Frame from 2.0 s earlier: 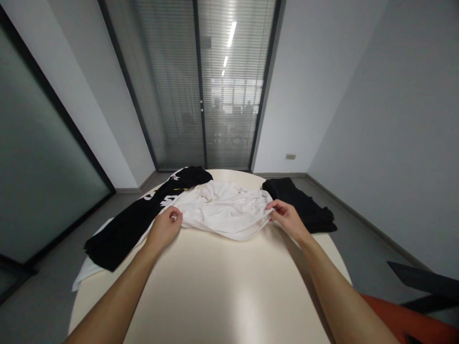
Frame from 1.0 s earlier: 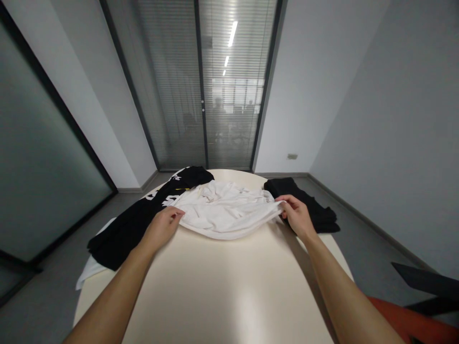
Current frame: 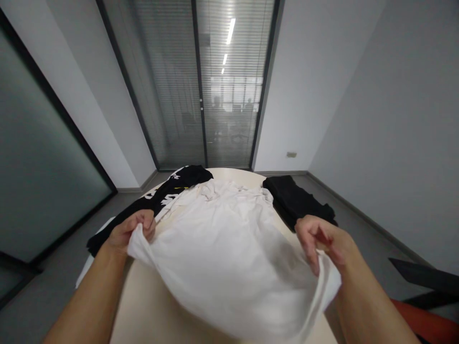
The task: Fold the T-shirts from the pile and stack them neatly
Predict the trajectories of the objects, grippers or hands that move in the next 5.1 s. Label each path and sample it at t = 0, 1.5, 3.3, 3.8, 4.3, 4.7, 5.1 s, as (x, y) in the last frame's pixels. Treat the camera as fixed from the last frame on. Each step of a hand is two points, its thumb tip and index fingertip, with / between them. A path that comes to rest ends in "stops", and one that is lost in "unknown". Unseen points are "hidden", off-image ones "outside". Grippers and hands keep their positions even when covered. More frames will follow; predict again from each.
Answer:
white T-shirt: (226, 244) (224, 247) (219, 248) (221, 248) (223, 241) (222, 269) (222, 247)
left hand: (138, 217)/(142, 226) (198, 196)/(194, 192) outside/(289, 325) outside (242, 283)/(250, 270) (192, 220)/(198, 212) (192, 221)/(198, 213)
right hand: (330, 251)/(303, 250) (259, 203)/(263, 193) (251, 214)/(249, 205) (252, 209)/(252, 207) (255, 210)/(254, 209) (204, 267)/(203, 260) outside/(170, 338)

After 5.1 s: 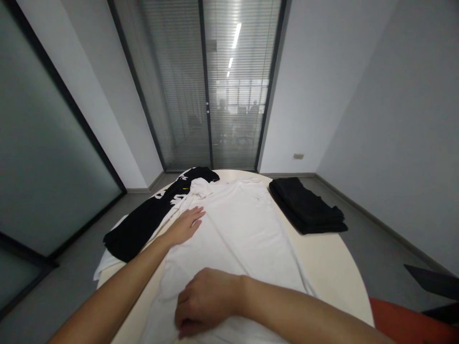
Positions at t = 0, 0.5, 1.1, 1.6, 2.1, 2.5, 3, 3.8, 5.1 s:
white T-shirt: (229, 247) (231, 247) (226, 248) (229, 253) (232, 260) (231, 254) (232, 252) (227, 252) (210, 237)
left hand: (200, 221)/(205, 213) (201, 221)/(204, 215) (201, 211)/(201, 207) (201, 211)/(199, 205) (203, 231)/(195, 219) (204, 222)/(200, 210) (212, 213)/(207, 203) (192, 210)/(190, 195) (181, 210)/(187, 206)
right hand: (178, 343)/(181, 330) outside (234, 206)/(233, 203) (251, 201)/(248, 201) (251, 219)/(250, 215) (253, 212)/(252, 210) (249, 207)/(248, 207) (251, 209)/(250, 207) (196, 188)/(197, 182)

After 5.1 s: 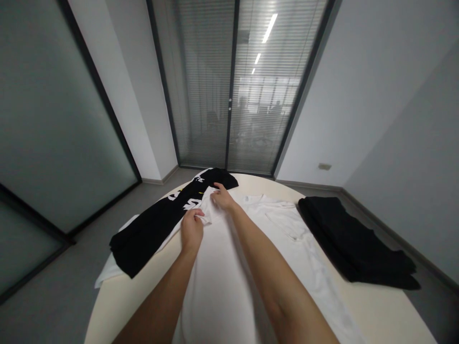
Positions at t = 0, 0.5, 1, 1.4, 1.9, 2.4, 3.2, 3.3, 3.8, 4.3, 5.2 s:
white T-shirt: (224, 256) (228, 258) (243, 263) (249, 266) (247, 261) (246, 257) (249, 261) (250, 261) (252, 265) (253, 269) (245, 272)
left hand: (195, 219)/(202, 215) (197, 218)/(206, 216) (216, 224)/(214, 214) (219, 226)/(219, 216) (224, 226)/(226, 219) (224, 224)/(227, 218) (228, 229)/(228, 219) (229, 230)/(229, 220) (230, 233)/(231, 222) stops
right hand: (212, 194)/(214, 186) (220, 205)/(221, 195) (253, 203)/(255, 197) (277, 214)/(279, 217) (281, 200)/(280, 198) (281, 197)/(280, 197) (285, 205)/(290, 198) (286, 207)/(292, 199) (291, 221)/(296, 216) (297, 227)/(298, 224) (262, 234)/(258, 226)

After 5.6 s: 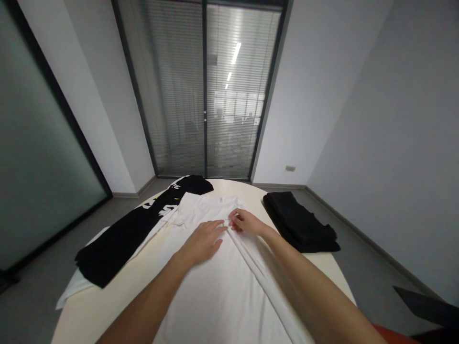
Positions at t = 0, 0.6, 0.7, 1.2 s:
left hand: (219, 240)/(228, 228) (229, 247)/(239, 242) stops
right hand: (233, 219)/(230, 219) (242, 203)/(246, 201) (243, 197)/(245, 196) (233, 203)/(229, 197)

